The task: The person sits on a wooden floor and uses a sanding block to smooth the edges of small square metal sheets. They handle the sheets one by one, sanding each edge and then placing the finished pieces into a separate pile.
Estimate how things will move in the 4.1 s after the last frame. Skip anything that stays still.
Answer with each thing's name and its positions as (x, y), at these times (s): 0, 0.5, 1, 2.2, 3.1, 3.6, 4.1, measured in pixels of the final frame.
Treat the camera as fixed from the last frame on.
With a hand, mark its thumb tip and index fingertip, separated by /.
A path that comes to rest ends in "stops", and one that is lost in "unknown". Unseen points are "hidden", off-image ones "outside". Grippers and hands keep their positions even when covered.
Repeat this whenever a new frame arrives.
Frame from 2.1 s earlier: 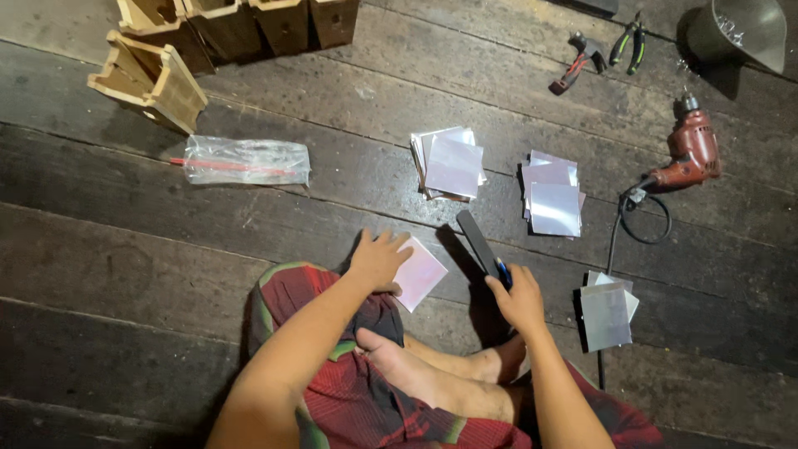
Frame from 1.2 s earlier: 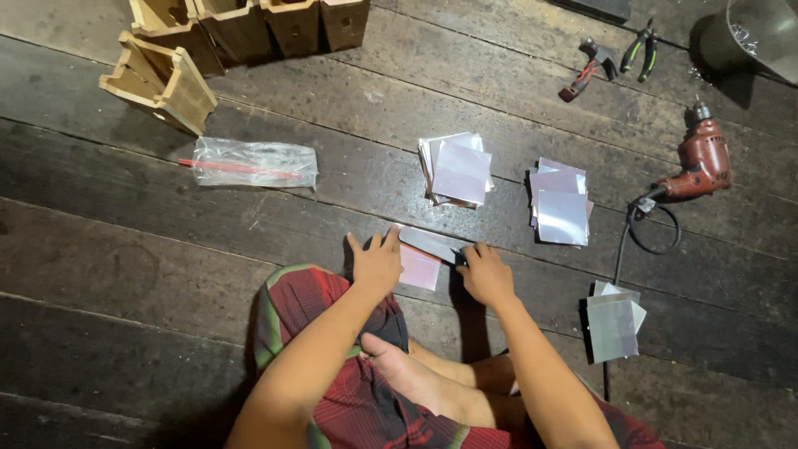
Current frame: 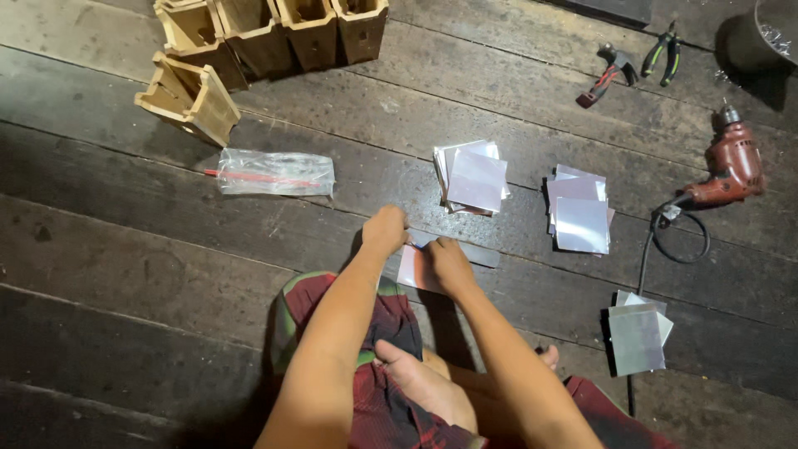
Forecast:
flat gray metal ruler: (449, 247) (451, 249) (451, 246) (467, 246) (494, 253) (469, 244) (440, 247)
blue pen: hidden (416, 248) (422, 249) (491, 255) (513, 274) (492, 262) hidden
left hand: (404, 236)/(401, 228) (403, 236)/(403, 226) (405, 236)/(404, 226) (413, 257)/(411, 234) (445, 309)/(432, 258) (425, 289)/(428, 250) (418, 287)/(412, 242)
right hand: (436, 252)/(431, 253) (430, 252)/(424, 253) (435, 253)/(432, 253) (492, 270)/(501, 256) (495, 282)/(513, 273) (480, 273)/(493, 258) (461, 266)/(456, 250)

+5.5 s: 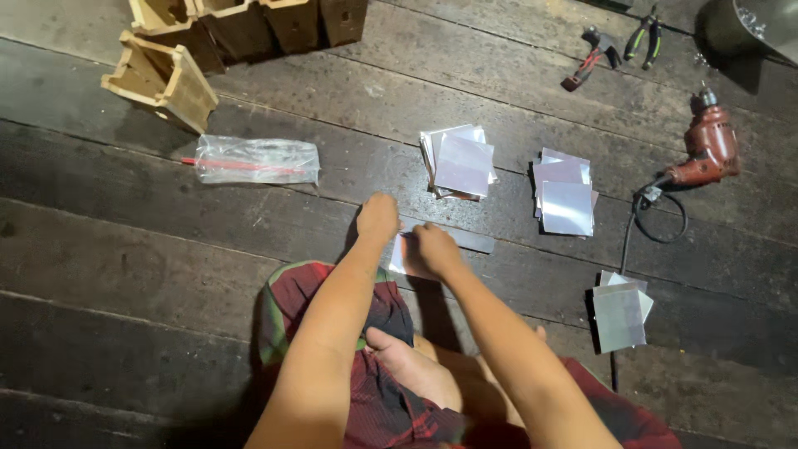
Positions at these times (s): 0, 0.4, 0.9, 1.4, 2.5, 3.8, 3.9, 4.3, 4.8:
flat gray metal ruler: (443, 233) (434, 232) (445, 232) (419, 228) (464, 235) (430, 228) (426, 227) (428, 230) (442, 233)
blue pen: (410, 233) hidden hidden hidden (488, 253) hidden hidden hidden (413, 237)
left hand: (396, 223)/(391, 214) (393, 221)/(394, 213) (389, 217)/(391, 214) (379, 230)/(372, 211) (420, 280)/(407, 245) (415, 270)/(406, 234) (415, 270)/(406, 230) (407, 228)/(406, 228) (403, 223)/(398, 214)
right hand: (423, 236)/(415, 235) (456, 250)/(452, 248) (486, 260)/(491, 259) (454, 253)/(457, 234) (474, 262)/(491, 247) (450, 241)/(443, 228) (444, 240)/(440, 228) (444, 243)/(443, 233) (421, 242)/(421, 240)

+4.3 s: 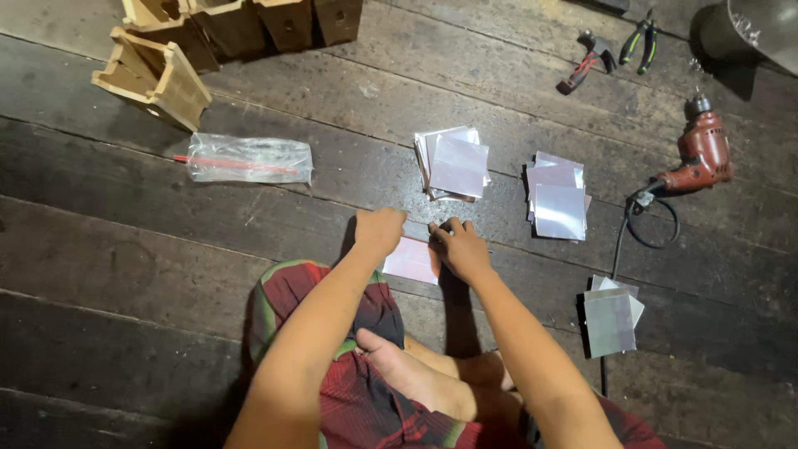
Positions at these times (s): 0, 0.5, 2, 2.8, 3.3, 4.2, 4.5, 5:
flat gray metal ruler: (420, 232) (434, 235) (437, 237) (489, 252) (498, 263) (504, 259) stops
blue pen: hidden (405, 239) (470, 257) (516, 281) (484, 286) (468, 254) (494, 264) (538, 282)
square shiny metal sheet: (413, 254) (413, 254) (413, 254) (417, 254) (408, 258) (430, 260) (545, 279) (610, 325)
left hand: (399, 229)/(397, 229) (395, 225)/(390, 216) (395, 220)/(393, 218) (410, 273)/(398, 219) (401, 287)/(377, 223) (425, 265)/(415, 237) (492, 254)/(489, 224) (459, 186)/(427, 145)
right hand: (436, 246)/(434, 235) (413, 244)/(413, 242) (477, 263)/(479, 259) (503, 288)/(518, 276) (477, 291)/(489, 272) (442, 262)/(467, 237) (570, 294)/(573, 291) (520, 291)/(549, 269)

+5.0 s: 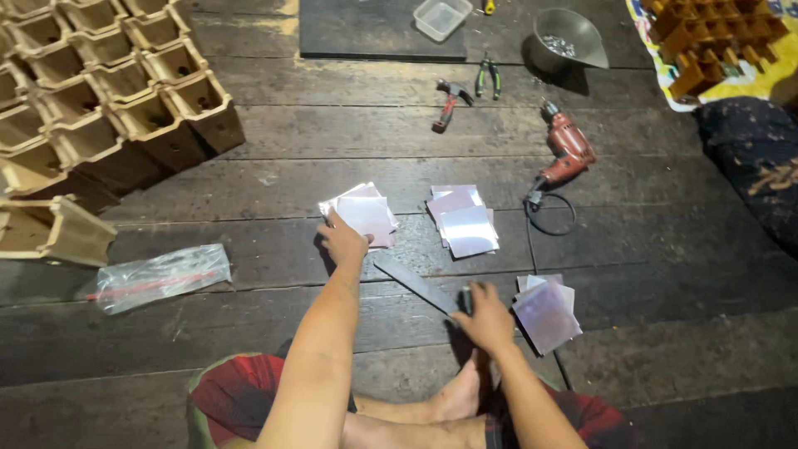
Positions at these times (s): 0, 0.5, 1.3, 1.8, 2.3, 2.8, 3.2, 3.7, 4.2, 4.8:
flat gray metal ruler: (421, 288) (433, 284) (374, 285) (344, 292) (340, 296) (339, 292) (344, 292) (356, 292) stops
blue pen: (465, 301) (461, 303) (407, 299) hidden hidden hidden hidden (345, 302) (343, 300) (334, 302)
square shiny metal sheet: (364, 222) (346, 264) (348, 313) stops
left hand: (370, 237)/(329, 211) (323, 269)/(309, 248) (350, 330)/(326, 299) (340, 325)/(324, 293) (344, 325)/(323, 299) (340, 324)/(323, 298) (321, 294)/(324, 290) (318, 294)/(307, 277) (310, 290)/(303, 276) (311, 291)/(305, 277)
right hand: (452, 315)/(471, 285) (450, 316)/(462, 300) (401, 313)/(410, 292) (379, 306)/(367, 293) (366, 318)/(358, 297) (370, 299)/(361, 288) (370, 300)/(361, 288) (357, 304)/(349, 304) (357, 302)/(350, 303) (345, 301)/(340, 305)

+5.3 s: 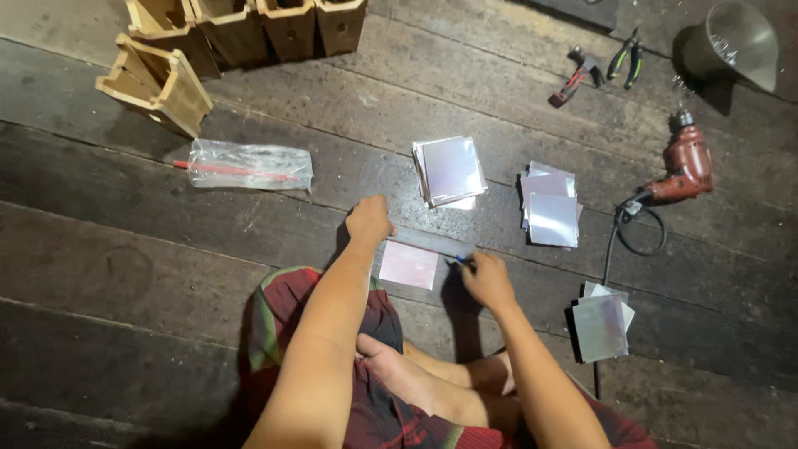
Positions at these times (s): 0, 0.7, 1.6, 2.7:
flat gray metal ruler: (430, 242) (500, 251) (458, 246) (420, 244)
blue pen: (464, 261) (519, 278) (485, 267) hidden
left hand: (388, 230)/(384, 214) (408, 295)/(409, 250) (401, 279)/(397, 244) (383, 268)/(378, 225)
right hand: (466, 268)/(467, 263) (498, 282)/(517, 283) (469, 275)/(486, 262) (426, 258)/(415, 247)

